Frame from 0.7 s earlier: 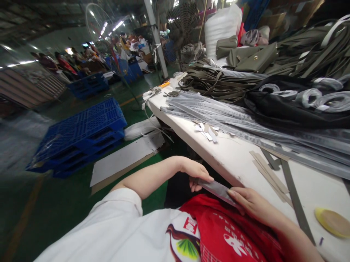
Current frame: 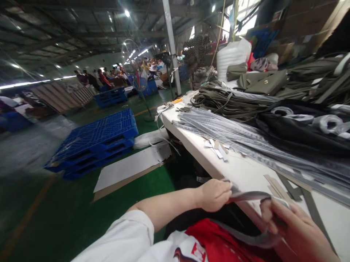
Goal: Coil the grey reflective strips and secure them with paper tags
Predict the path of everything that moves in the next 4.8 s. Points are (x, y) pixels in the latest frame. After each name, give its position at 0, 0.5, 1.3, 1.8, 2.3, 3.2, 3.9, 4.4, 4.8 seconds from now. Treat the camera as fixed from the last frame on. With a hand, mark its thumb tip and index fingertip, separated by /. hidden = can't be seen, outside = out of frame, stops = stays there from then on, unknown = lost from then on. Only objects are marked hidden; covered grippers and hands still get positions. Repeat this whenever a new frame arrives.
grey plastic-sleeved strap: (249, 196) (241, 198) (237, 211) (235, 209) (231, 194) (235, 185) (206, 146) (196, 138) (217, 156)
left hand: (235, 193)/(238, 197) (237, 190)/(253, 208) (236, 206)/(221, 215) (243, 206)/(230, 220) (231, 183)/(231, 206) (228, 174)/(242, 189) (192, 133)/(209, 140) (185, 128)/(199, 128) (232, 172)/(225, 163)
right hand: (267, 203)/(264, 227) (240, 205)/(233, 193) unknown

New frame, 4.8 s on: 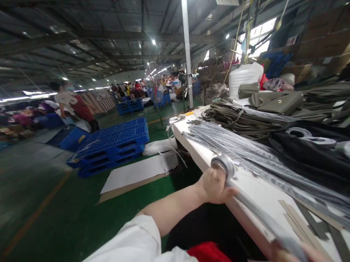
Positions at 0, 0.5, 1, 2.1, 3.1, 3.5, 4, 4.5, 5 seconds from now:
grey plastic-sleeved strap: (223, 169) (222, 184) (248, 220) (253, 245) outside outside outside outside outside
long brown paper strip: hidden hidden hidden hidden (306, 199) (306, 197) (308, 230) (306, 207) (321, 217)
left hand: (237, 186)/(231, 177) (220, 161)/(231, 183) (249, 211)/(235, 221) (254, 224)/(259, 229) outside outside (260, 261)/outside (261, 259)/outside (259, 258)/outside

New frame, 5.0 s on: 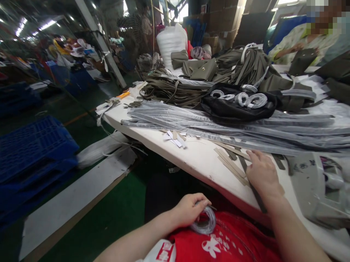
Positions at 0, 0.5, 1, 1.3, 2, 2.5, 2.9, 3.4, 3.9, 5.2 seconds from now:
white and brown paper tag: hidden hidden (225, 159) (225, 159) (231, 161) (234, 163) (216, 218) (212, 210) (213, 206) (213, 210)
left hand: (209, 202)/(210, 207) (210, 202)/(211, 207) (211, 202)/(213, 208) (211, 203)/(213, 208) (211, 203)/(213, 208) (210, 201)/(212, 207) (207, 195)/(211, 203) (208, 200)/(212, 207) (212, 206)/(212, 212) (216, 221)/(210, 216)
right hand: (250, 162)/(245, 154) (237, 168)/(237, 170) (232, 172)/(232, 172) (234, 170)/(233, 172) (244, 167)/(244, 166) (242, 169)/(240, 167) (226, 217)/(236, 225) (215, 203)/(217, 209) (208, 198)/(207, 207) (211, 209)/(216, 213)

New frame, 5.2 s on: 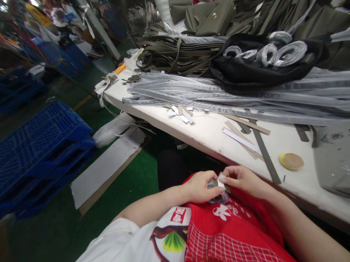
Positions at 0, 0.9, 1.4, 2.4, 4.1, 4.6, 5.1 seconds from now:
grey plastic-sleeved strap: (219, 191) (224, 170) (227, 174) (226, 157) (240, 50) (246, 52) (246, 52)
white and brown paper tag: (221, 180) (230, 165) (235, 169) (230, 154) hidden hidden hidden
black fabric bag: (265, 63) (265, 63) (265, 63) (265, 63) (265, 63) (253, 77) (270, 54)
left hand: (224, 190)/(218, 185) (236, 165)/(232, 162) (242, 168)/(236, 166) (230, 157)/(232, 151) unknown
right hand: (220, 180)/(224, 183) (336, 177)/(341, 163) outside (238, 160)/(238, 169) (250, 33)/(254, 32) (296, 37)/(301, 36) outside

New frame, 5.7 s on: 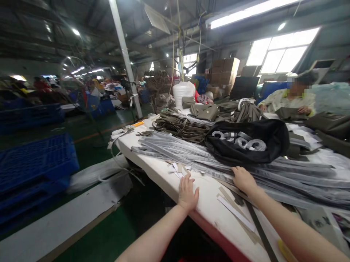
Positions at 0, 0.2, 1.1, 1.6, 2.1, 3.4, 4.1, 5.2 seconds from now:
grey plastic-sleeved strap: (221, 174) (219, 176) (209, 175) (199, 182) (169, 209) (184, 251) (184, 249) (175, 213)
left hand: (196, 188)/(195, 181) (192, 195)/(192, 187) (186, 172)/(189, 171) (140, 178)/(144, 178) (165, 211)/(163, 210) (182, 253)/outside (184, 245)/outside (166, 202)/(179, 204)
right hand: (237, 176)/(231, 171) (236, 182)/(231, 181) (236, 178)/(231, 177) (245, 191)/(250, 191) (199, 217)/(211, 230) (192, 239)/(185, 236) (192, 240)/(182, 234) (171, 255)/outside

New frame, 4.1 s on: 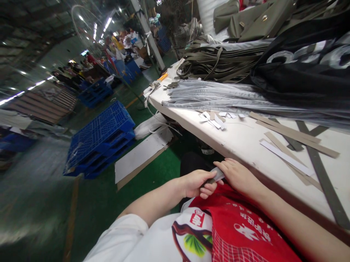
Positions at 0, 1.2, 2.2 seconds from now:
grey plastic-sleeved strap: (215, 175) (205, 150) (242, 150)
left hand: (216, 173)/(223, 186) (195, 141)/(209, 144) unknown
right hand: (224, 171)/(214, 166) (204, 177)/(206, 183) (250, 160)/(247, 134)

